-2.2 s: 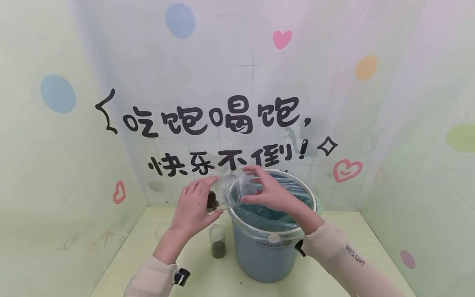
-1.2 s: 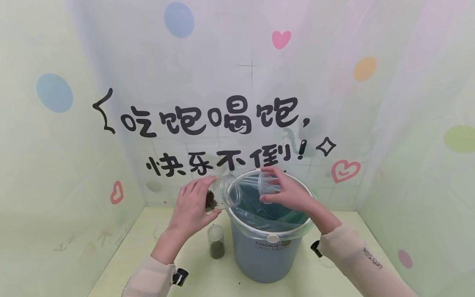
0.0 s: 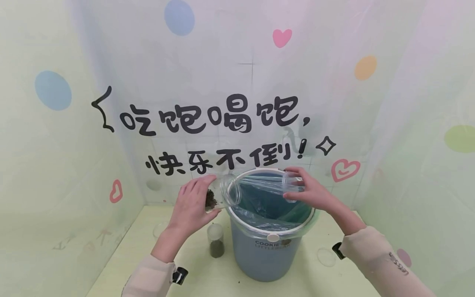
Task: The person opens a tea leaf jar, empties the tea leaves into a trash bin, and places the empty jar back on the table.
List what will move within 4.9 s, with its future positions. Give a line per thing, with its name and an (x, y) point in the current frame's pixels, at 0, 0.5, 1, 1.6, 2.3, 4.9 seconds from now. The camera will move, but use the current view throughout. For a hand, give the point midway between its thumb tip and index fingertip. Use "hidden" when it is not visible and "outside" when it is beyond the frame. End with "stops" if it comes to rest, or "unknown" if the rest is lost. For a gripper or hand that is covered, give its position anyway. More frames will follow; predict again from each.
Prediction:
clear plastic jar lid: (293, 186) (301, 187) (312, 185) (323, 190) (331, 207) (342, 261)
right hand: (278, 182) (288, 182) (298, 182) (311, 187) (320, 205) (334, 259)

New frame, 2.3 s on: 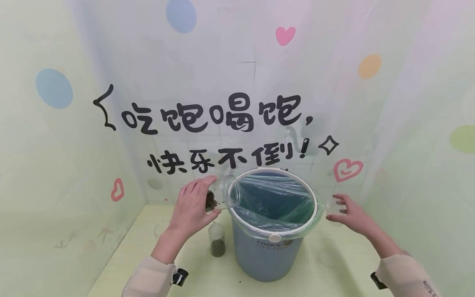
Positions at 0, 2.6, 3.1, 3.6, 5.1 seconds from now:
clear plastic jar lid: (335, 208) (344, 261) (348, 266) stops
right hand: (322, 206) (336, 260) unknown

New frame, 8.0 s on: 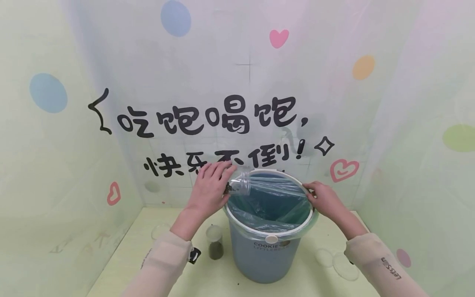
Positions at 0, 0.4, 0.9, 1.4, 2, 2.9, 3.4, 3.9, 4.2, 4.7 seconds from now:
clear plastic tea jar: (233, 181) (236, 182) (239, 183) (240, 183) (240, 185) (243, 188) stops
left hand: (225, 179) (226, 177) (227, 176) (229, 176) (231, 176) (235, 187) (230, 187) stops

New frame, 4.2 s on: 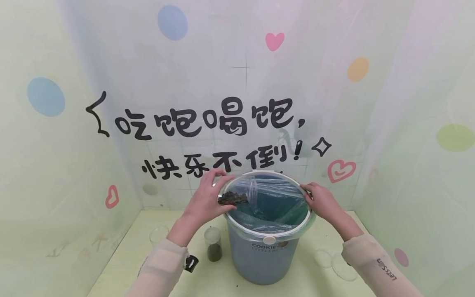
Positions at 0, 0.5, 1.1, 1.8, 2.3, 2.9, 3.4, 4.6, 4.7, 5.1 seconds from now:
clear plastic tea jar: (237, 191) (239, 191) (240, 191) (242, 189) (243, 190) (245, 192) (246, 192) (247, 190) (244, 192) (244, 185)
left hand: (228, 192) (228, 192) (226, 188) (228, 186) (229, 186) (232, 189) (232, 189) (236, 185) (235, 186) (232, 183)

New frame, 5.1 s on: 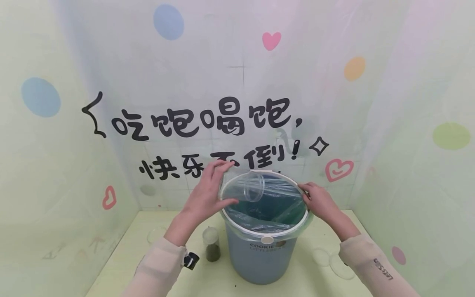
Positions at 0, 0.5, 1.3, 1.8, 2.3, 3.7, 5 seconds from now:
clear plastic tea jar: (242, 185) (232, 178) (213, 168) (197, 172) (183, 181) (170, 207) (170, 228)
left hand: (229, 183) (219, 179) (202, 172) (188, 177) (177, 184) (165, 207) (164, 228)

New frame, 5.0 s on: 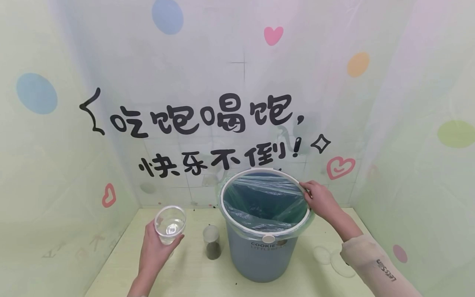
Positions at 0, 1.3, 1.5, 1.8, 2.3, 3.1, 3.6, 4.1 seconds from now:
clear plastic tea jar: (170, 226) (174, 231) (175, 233) (176, 235) (178, 239) (181, 245) stops
left hand: (164, 227) (169, 234) (170, 235) (171, 238) (172, 242) (173, 249) (174, 250) (173, 253)

